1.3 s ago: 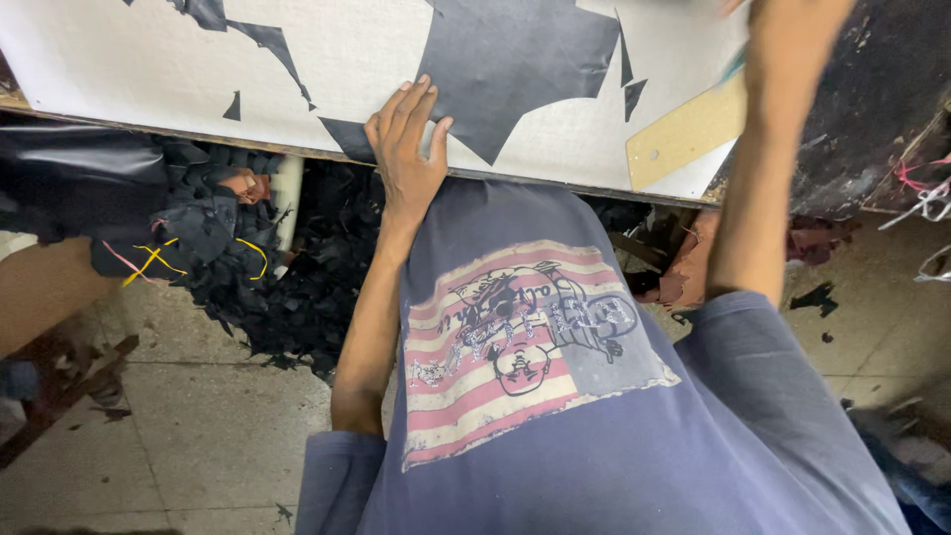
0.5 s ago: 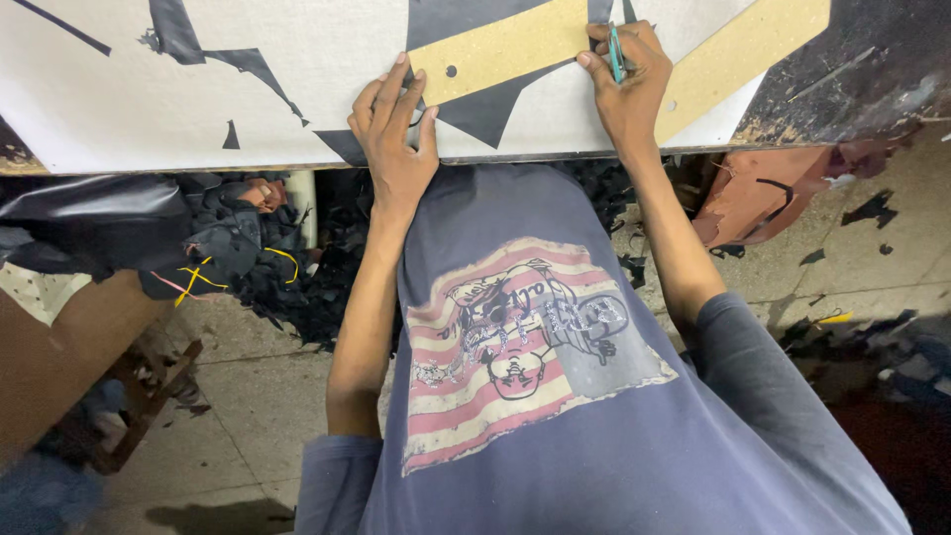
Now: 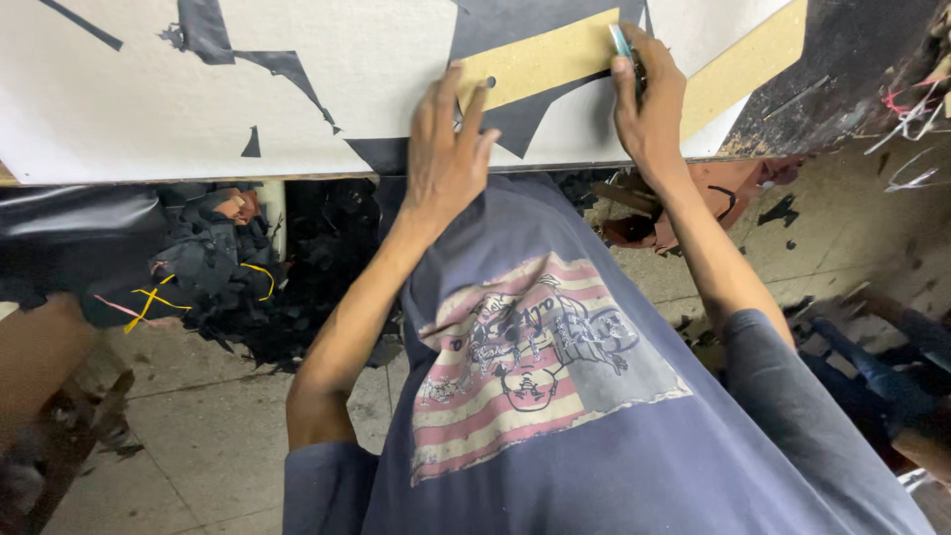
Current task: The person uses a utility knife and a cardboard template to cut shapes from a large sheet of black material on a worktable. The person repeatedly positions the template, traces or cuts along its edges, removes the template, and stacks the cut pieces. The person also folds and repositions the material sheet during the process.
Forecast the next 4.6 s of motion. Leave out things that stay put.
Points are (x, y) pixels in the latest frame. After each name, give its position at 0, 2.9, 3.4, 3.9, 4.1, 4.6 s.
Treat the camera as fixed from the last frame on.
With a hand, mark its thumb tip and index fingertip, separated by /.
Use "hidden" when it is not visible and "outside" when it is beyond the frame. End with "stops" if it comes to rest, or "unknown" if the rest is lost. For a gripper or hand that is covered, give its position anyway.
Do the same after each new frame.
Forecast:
teal utility knife: (621, 43) (521, 137) (632, 83) (642, 85) (575, 118) (620, 97)
long rectangular cardboard template: (538, 61) (532, 80) (525, 67) (535, 72) (551, 76) (557, 85)
left hand: (497, 134)/(481, 79) (489, 85)/(514, 59) (466, 116)/(479, 80) (482, 116)/(496, 85) (479, 108)/(507, 86) (489, 100)/(552, 58)
right hand: (608, 62)/(616, 27) (537, 148)/(531, 133) (605, 70)/(612, 80) (624, 68)/(637, 58) (556, 138)/(534, 98) (565, 135)/(545, 118)

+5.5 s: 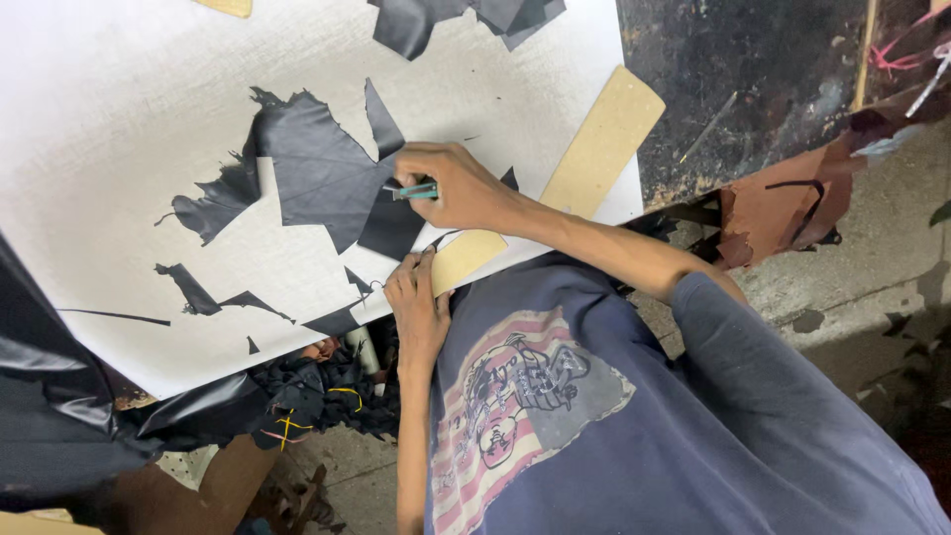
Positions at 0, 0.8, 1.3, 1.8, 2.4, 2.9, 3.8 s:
teal utility knife: (418, 192) (545, 214) (624, 152) (523, 214) (393, 194) (346, 192) (348, 187)
long rectangular cardboard template: (467, 257) (513, 224) (541, 124) stops
short wide cardboard template: (226, 6) (226, 6) outside outside (277, 232) (172, 217) (180, 222)
jagged black leather piece: (305, 171) (305, 171) (305, 171) (305, 171) (220, 173) (193, 165) (218, 170)
left hand: (448, 291)/(430, 249) (507, 258)/(490, 222) (179, 0)/outside (195, 13)/(125, 1) (239, 190)/(216, 157) (236, 197)/(213, 174) (252, 192)/(219, 168)
right hand: (419, 193)/(425, 182) (521, 215)/(532, 202) (612, 147)/(625, 127) (513, 224)/(495, 206) (363, 204)/(364, 190) (340, 202)/(323, 177) (338, 191)/(325, 159)

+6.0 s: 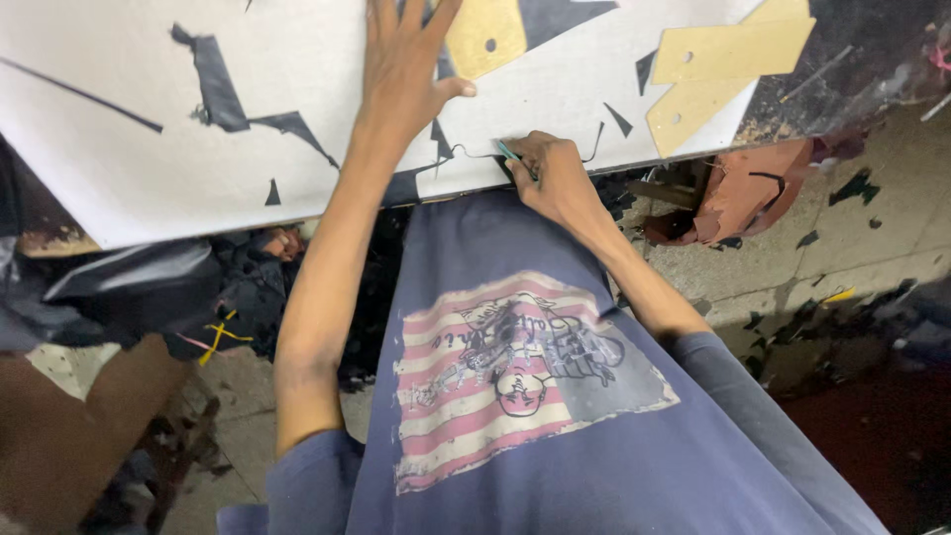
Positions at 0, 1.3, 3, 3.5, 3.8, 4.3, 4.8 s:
teal utility knife: (513, 156) hidden hidden hidden hidden outside outside
short wide cardboard template: (484, 33) (490, 65) (567, 176) (562, 167) stops
left hand: (472, 90)/outside (498, 103)/(477, 34) (585, 160)/(562, 150) (583, 153)/(560, 148) (584, 148)/(563, 141) outside outside
right hand: (513, 161)/(506, 139) (542, 86)/(543, 73) unknown

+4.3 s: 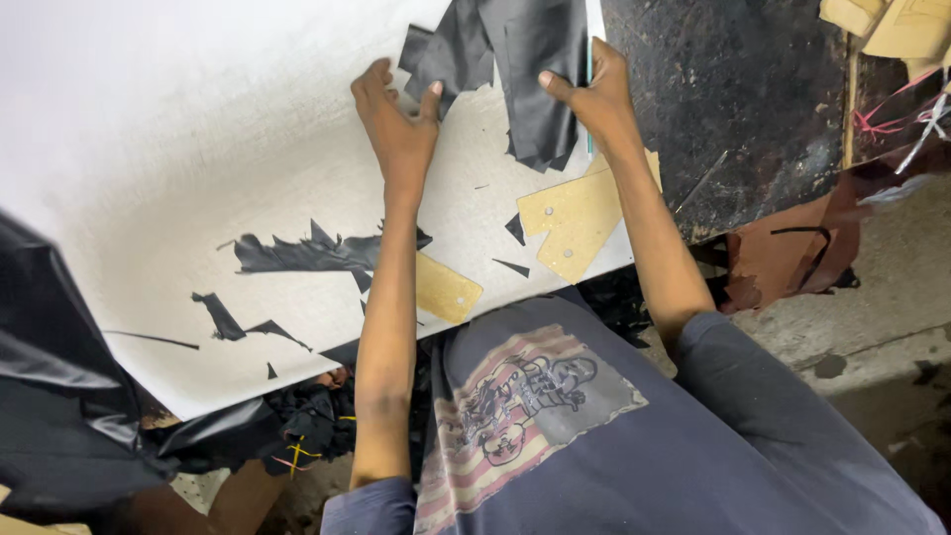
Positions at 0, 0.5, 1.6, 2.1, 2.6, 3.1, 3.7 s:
teal utility knife: (590, 89) (632, 124) hidden (621, 184) (619, 146) (489, 191) (563, 234)
long rectangular cardboard template: (585, 196) (585, 196) (585, 196) (583, 185) (571, 163) (418, 237) (490, 277)
long rounded cardboard template: (591, 223) (591, 223) (591, 223) (586, 206) (569, 193) (455, 256) (541, 298)
short wide cardboard template: (443, 288) (443, 288) (443, 288) (444, 290) (260, 264) (246, 329) (409, 349)
jagged black leather piece: (327, 253) (327, 253) (327, 253) (327, 253) (351, 264) hidden hidden
stack of small black leather cutouts: (520, 71) (597, 96) (487, 104) stops
zigzag black leather scrap: (241, 330) (241, 330) (241, 330) (241, 330) (241, 330) (210, 300) hidden
left hand: (434, 96)/(396, 76) outside (409, 215)/(404, 199) (441, 317)/(431, 260) (259, 277)/(252, 259) (250, 360)/(251, 337) (390, 370)/(399, 346)
right hand: (544, 82)/(557, 60) (621, 74)/(616, 68) unknown

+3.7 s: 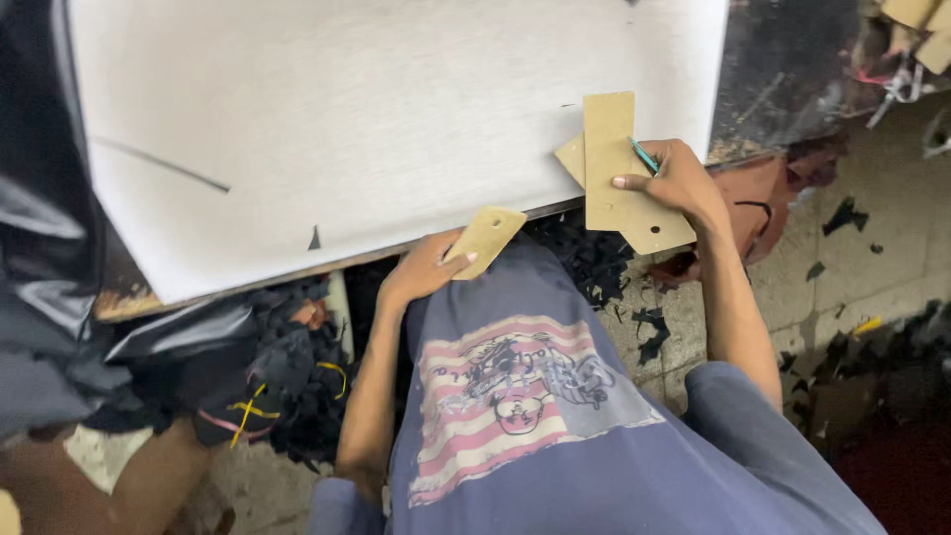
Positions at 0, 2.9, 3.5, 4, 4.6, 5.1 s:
teal utility knife: (645, 158) outside stops
long rectangular cardboard template: (609, 160) outside stops
long rounded cardboard template: (636, 204) outside stops
short wide cardboard template: (484, 242) outside stops
stack of dark leather sheets: hidden outside outside outside (268, 108) (262, 127)
large dark leather sheet: hidden hidden hidden hidden (289, 85) (291, 112)
left hand: (472, 254)/(478, 235) outside outside (400, 78)/(342, 38) (284, 256)/(246, 249) (224, 217)/(176, 216)

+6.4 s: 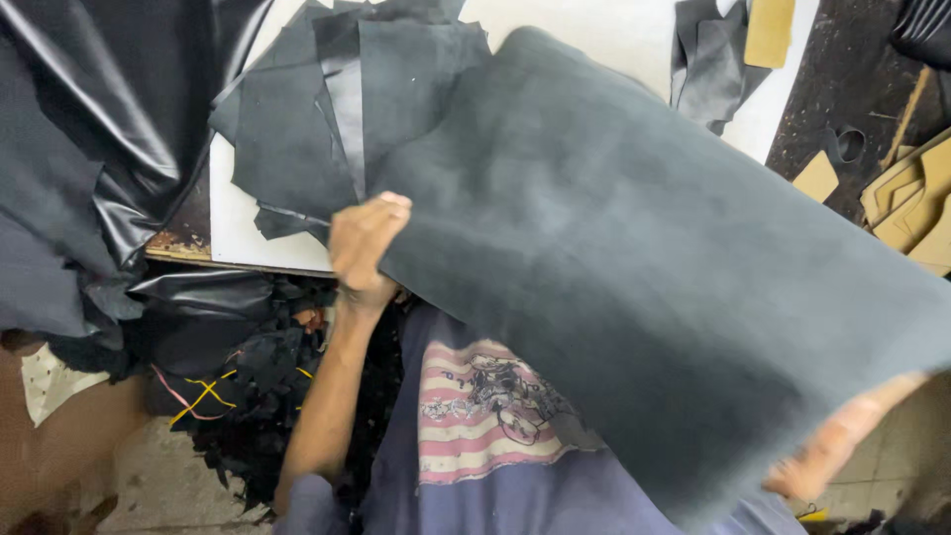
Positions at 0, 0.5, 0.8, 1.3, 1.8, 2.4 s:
large dark leather sheet: (639, 275) (552, 153) (538, 132) (542, 163) (533, 174) (561, 171)
left hand: (416, 235)/(404, 218) (480, 223)/(470, 209) (458, 222)/(448, 213) (454, 235)/(449, 225) (456, 243)/(449, 235) (511, 243)/(520, 224)
right hand: (728, 294)/(804, 248) (653, 40)/(643, 37) (643, 157)/(653, 159) (626, 163)/(636, 171) (563, 186)/(588, 152) (551, 184)/(567, 150)

